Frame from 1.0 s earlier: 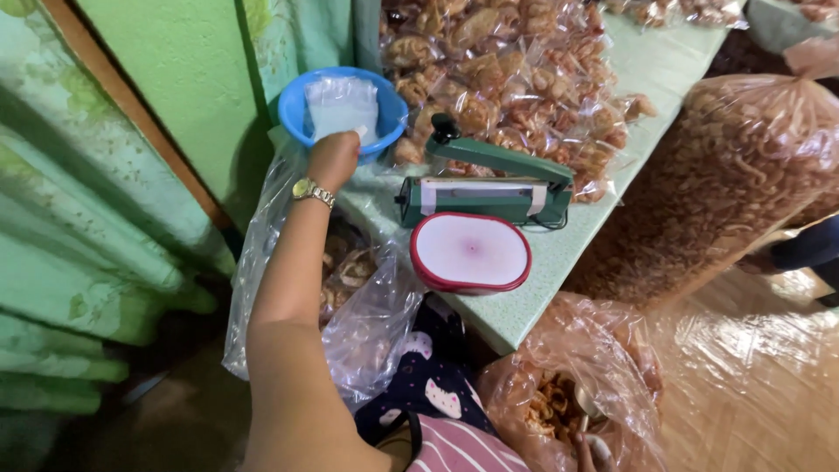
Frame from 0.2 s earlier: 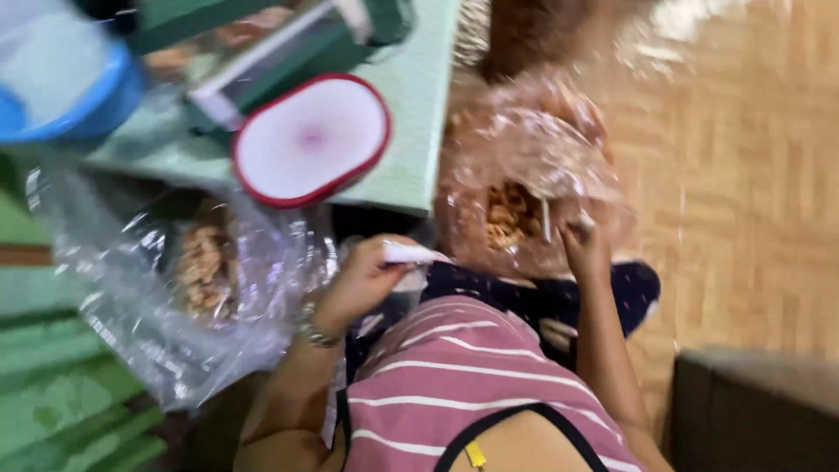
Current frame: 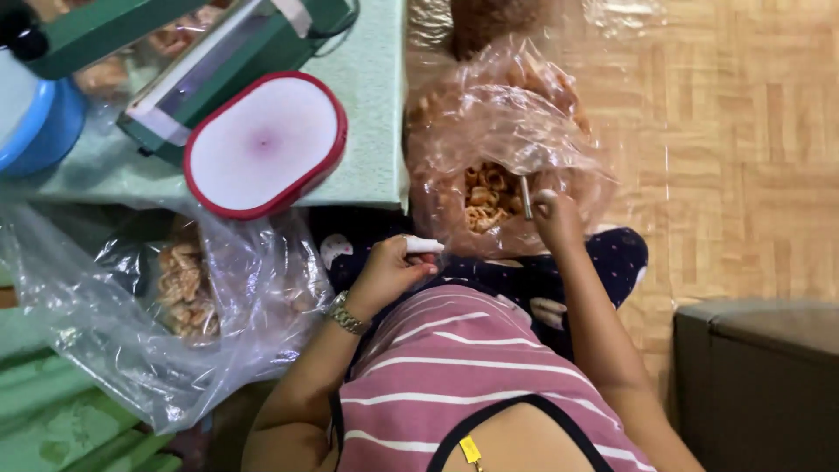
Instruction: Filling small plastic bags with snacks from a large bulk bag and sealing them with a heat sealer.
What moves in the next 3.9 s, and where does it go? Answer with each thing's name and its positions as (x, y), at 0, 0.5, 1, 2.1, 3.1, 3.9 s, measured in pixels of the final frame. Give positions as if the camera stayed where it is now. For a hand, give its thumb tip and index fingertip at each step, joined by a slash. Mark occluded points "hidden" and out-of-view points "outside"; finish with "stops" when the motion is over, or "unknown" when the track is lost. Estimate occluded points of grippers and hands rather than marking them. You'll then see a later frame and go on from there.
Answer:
small clear plastic bag: (427, 264) (421, 273) (453, 254) (500, 229) (448, 249) (439, 239)
curled golden snack piece: hidden hidden (523, 190) (502, 213) (452, 243) (443, 235)
left hand: (439, 276)/(435, 260) (421, 285)/(424, 270) (445, 246)/(455, 230) (495, 224)/(486, 221) (433, 252)/(442, 227) (417, 251)/(426, 224)
right hand: (531, 211)/(532, 207) (502, 220)/(505, 213) (524, 202)/(530, 197) (503, 226)/(513, 215) (454, 252)/(457, 243) (499, 224)/(502, 214)

